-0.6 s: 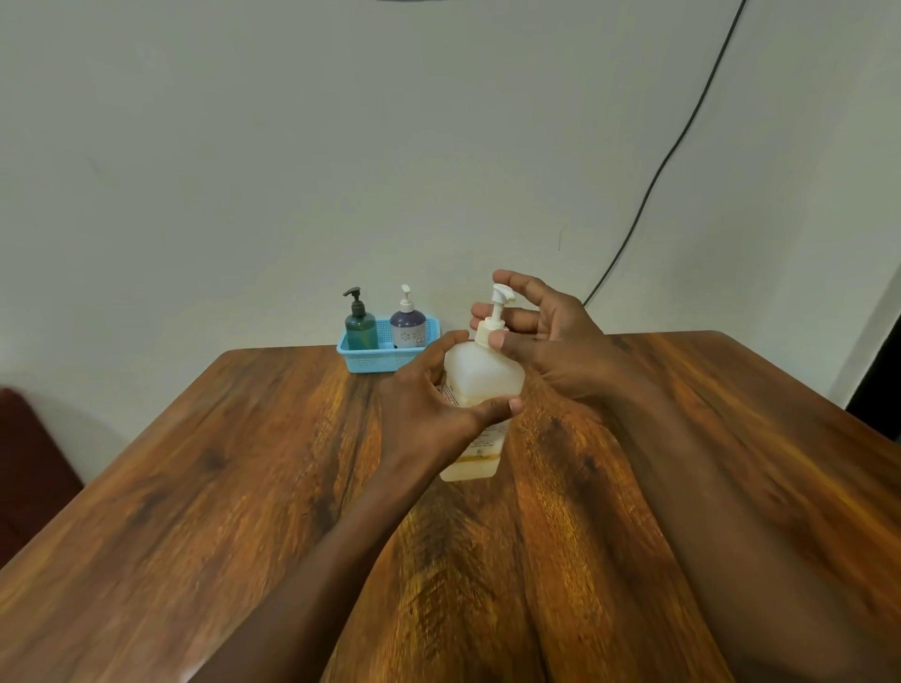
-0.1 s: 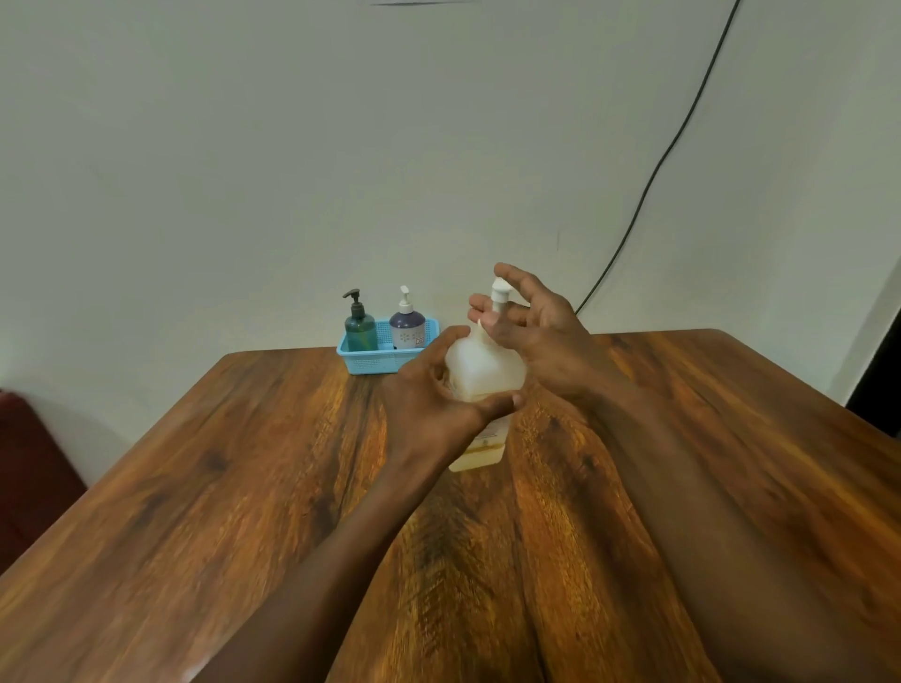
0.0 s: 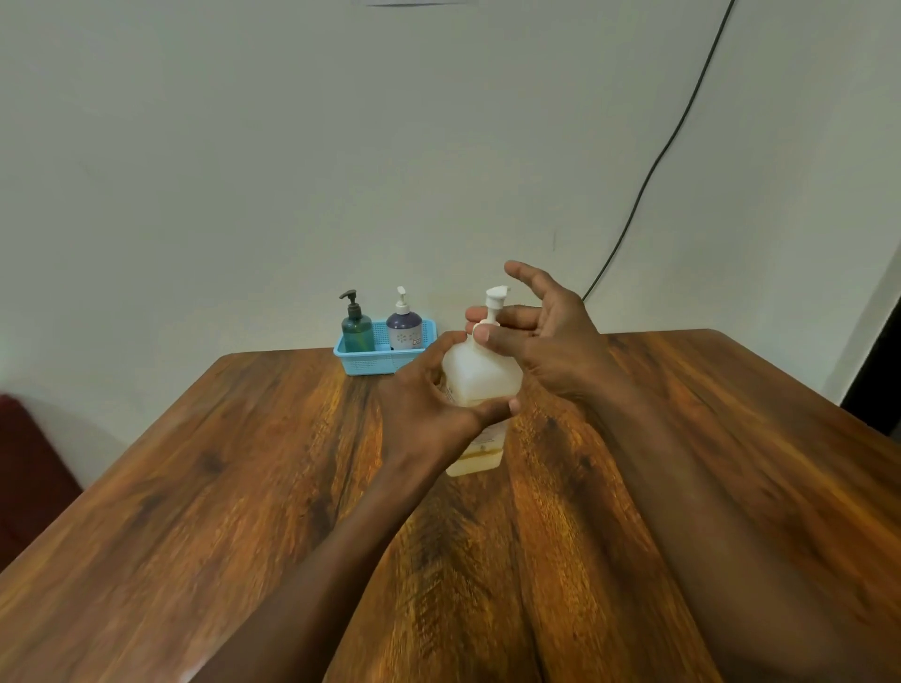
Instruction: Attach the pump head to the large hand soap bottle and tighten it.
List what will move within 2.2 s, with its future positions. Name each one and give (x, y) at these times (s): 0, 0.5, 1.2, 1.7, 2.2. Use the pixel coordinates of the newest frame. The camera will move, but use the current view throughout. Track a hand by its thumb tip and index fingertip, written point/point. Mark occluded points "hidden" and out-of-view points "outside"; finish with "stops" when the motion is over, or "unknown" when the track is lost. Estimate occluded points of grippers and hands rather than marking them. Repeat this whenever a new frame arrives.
large translucent hand soap bottle: (480, 401) (479, 401) (511, 361) (576, 306) (580, 306)
white pump head: (493, 308) (486, 311) (518, 291) (585, 259) (587, 271)
left hand: (526, 399)/(483, 331) (523, 395)/(481, 331) (540, 358)/(513, 313) (600, 299)/(566, 275) (594, 304)/(572, 291)
right hand: (479, 328)/(508, 269) (473, 332)/(506, 301) (509, 302)/(521, 288) (574, 269)/(591, 260) (579, 278)/(591, 275)

